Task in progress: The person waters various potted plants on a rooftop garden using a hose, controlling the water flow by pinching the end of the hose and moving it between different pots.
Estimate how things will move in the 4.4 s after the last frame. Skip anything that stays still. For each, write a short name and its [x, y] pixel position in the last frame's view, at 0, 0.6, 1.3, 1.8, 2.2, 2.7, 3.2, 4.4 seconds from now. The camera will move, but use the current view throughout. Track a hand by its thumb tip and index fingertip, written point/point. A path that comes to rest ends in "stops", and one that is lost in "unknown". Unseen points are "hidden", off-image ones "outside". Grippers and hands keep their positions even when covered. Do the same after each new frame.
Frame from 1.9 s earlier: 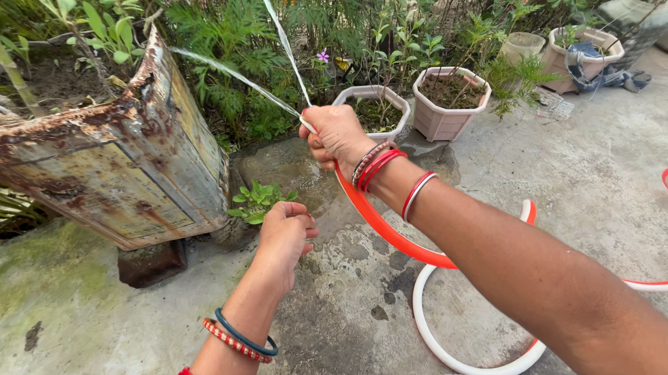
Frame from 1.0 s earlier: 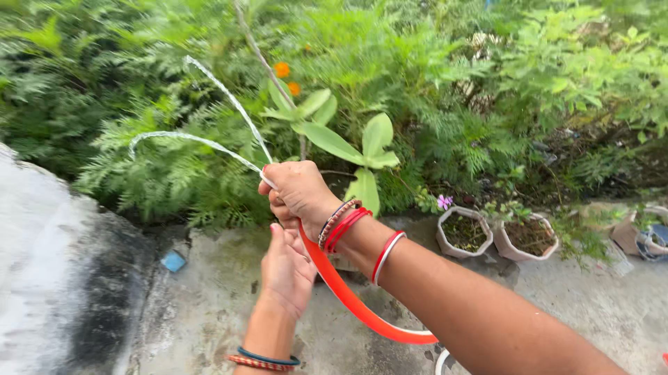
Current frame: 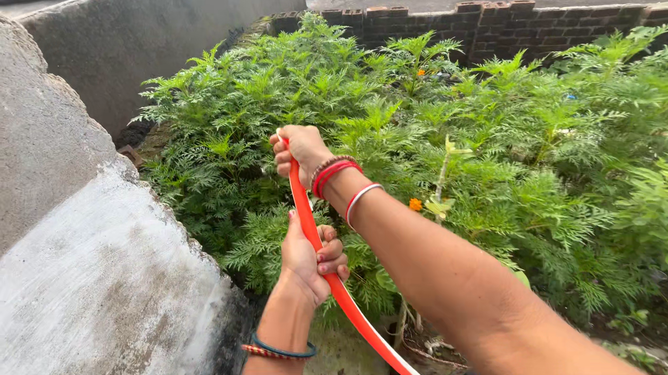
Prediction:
orange and white garden hose: [340, 295] [302, 208] [342, 209] [325, 197] [326, 205] [325, 214] [319, 246] [313, 272]
left hand: [288, 207]/[325, 237] [290, 187]/[311, 212] [331, 199]/[351, 214] [306, 180]/[330, 199] [306, 176]/[332, 192] [314, 207]/[331, 222] [305, 205]/[320, 216] [289, 235]/[299, 238]
right hand: [277, 130]/[274, 137] [288, 126]/[284, 136] [319, 141]/[316, 150] [296, 116]/[292, 126] [307, 115]/[302, 122] [313, 156]/[310, 161] [308, 150]/[304, 154] [309, 206]/[307, 211]

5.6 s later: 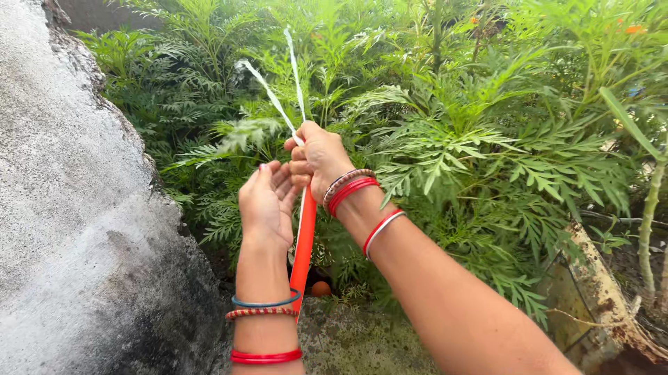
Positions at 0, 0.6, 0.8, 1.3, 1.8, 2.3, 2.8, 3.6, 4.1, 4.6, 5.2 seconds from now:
orange and white garden hose: [302, 258] [322, 279] [319, 286] [332, 302] [309, 292] [322, 299] [322, 303] [313, 287] [309, 288] [314, 282] [321, 291]
left hand: [262, 167]/[280, 166] [267, 121]/[276, 118] [276, 141]/[282, 136] [281, 175]/[284, 170] [277, 169]/[278, 167] [276, 175]/[277, 172] [286, 171]/[286, 168] [287, 171]/[284, 168] [288, 174]/[286, 170] [292, 177]/[292, 172] [292, 172]/[293, 170]
right hand: [299, 135]/[293, 145] [296, 155]/[295, 167] [297, 172]/[295, 183] [306, 195]/[304, 204] [340, 178]/[330, 186] [345, 185]/[340, 192] [314, 183]/[309, 193] [341, 174]/[333, 181] [322, 179]/[315, 185] [341, 159]/[332, 165] [311, 171]/[306, 180]

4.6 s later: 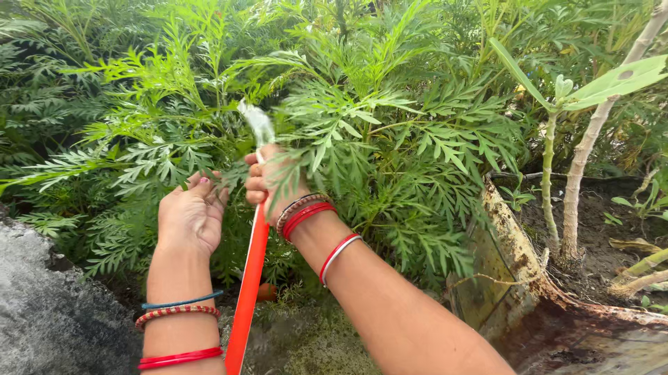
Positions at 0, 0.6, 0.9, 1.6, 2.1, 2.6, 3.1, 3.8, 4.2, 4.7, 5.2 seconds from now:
orange and white garden hose: [248, 292] [257, 301] [251, 296] [290, 302] [288, 294] [276, 297] [260, 285] [258, 287] [270, 290] [268, 287] [293, 291]
left hand: [203, 177]/[204, 171] [202, 171]/[203, 168] [207, 170]/[207, 166] [201, 179]/[200, 172] [209, 170]/[207, 163] [217, 160]/[221, 154] [220, 158]/[221, 150] [210, 159]/[218, 154] [211, 160]/[217, 155] [217, 154]/[226, 148] [217, 159]/[224, 154]
right hand: [258, 148]/[248, 157] [222, 167]/[217, 178] [265, 153]/[254, 163] [254, 166]/[245, 179] [264, 135]/[253, 151] [242, 163]/[240, 177] [261, 156]/[256, 170] [269, 150]/[261, 161] [249, 152]/[246, 168] [279, 144]/[267, 153] [250, 163]/[246, 178]

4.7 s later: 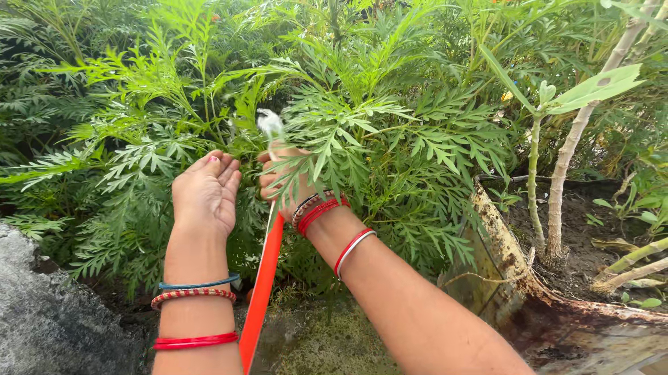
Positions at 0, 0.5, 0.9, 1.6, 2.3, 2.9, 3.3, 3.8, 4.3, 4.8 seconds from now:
orange and white garden hose: [263, 290] [289, 293] [283, 296] [261, 286] [271, 286] [299, 294] [277, 280] [290, 298] [272, 277] [295, 298]
left hand: [212, 157]/[221, 151] [212, 161]/[219, 157] [210, 163]/[215, 157] [210, 164]/[214, 159] [218, 159]/[220, 154] [225, 161]/[229, 155] [237, 158]/[239, 153] [234, 161]/[237, 154] [236, 162]/[239, 156] [229, 164]/[235, 160]
right hand: [274, 146]/[262, 156] [246, 166]/[242, 181] [255, 166]/[249, 180] [287, 157]/[271, 166] [322, 158]/[307, 163] [255, 174]/[253, 187] [320, 157]/[310, 168] [254, 171]/[254, 183] [317, 164]/[307, 169] [251, 171]/[254, 187]

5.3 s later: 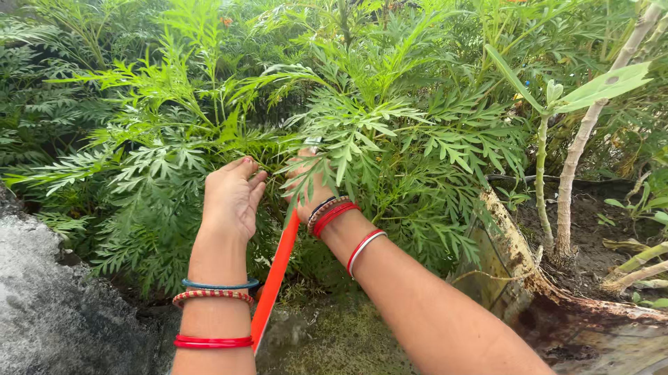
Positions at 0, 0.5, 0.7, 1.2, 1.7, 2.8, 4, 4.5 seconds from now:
orange and white garden hose: [276, 278] [287, 289] [284, 283] [302, 272] [300, 273] [309, 279] [327, 283] [373, 278]
left hand: [251, 160]/[253, 157] [250, 159]/[255, 156] [259, 160]/[263, 155] [274, 155]/[277, 153] [274, 154]/[284, 156] [268, 159]/[274, 159] [287, 167]/[293, 168] [267, 164]/[272, 157]
right hand: [302, 149]/[293, 163] [301, 147]/[291, 158] [302, 142]/[296, 150] [344, 143]/[335, 154] [328, 143]/[311, 146] [326, 150]/[315, 163] [343, 171]/[340, 180] [310, 172]/[320, 181]

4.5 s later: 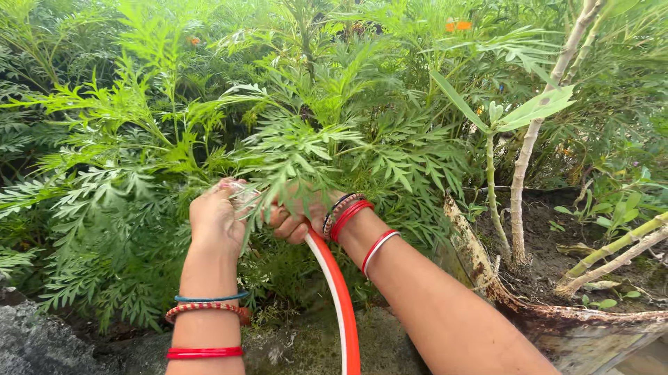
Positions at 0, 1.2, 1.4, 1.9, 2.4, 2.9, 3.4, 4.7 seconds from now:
orange and white garden hose: [342, 297] [305, 299] [315, 300] [273, 272] [260, 273] [276, 293] [296, 290] [311, 286]
left hand: [231, 185]/[237, 178] [236, 181]/[238, 172] [233, 182]/[237, 177] [251, 185]/[248, 175] [239, 183]/[245, 175] [246, 179]/[250, 172] [249, 181]/[256, 180] [313, 185]/[319, 180]
right hand: [274, 192]/[285, 201] [279, 183]/[287, 198] [273, 193]/[265, 204] [301, 171]/[295, 180] [280, 182]/[273, 184] [283, 181]/[273, 188] [315, 174]/[300, 181] [344, 202]/[334, 214]

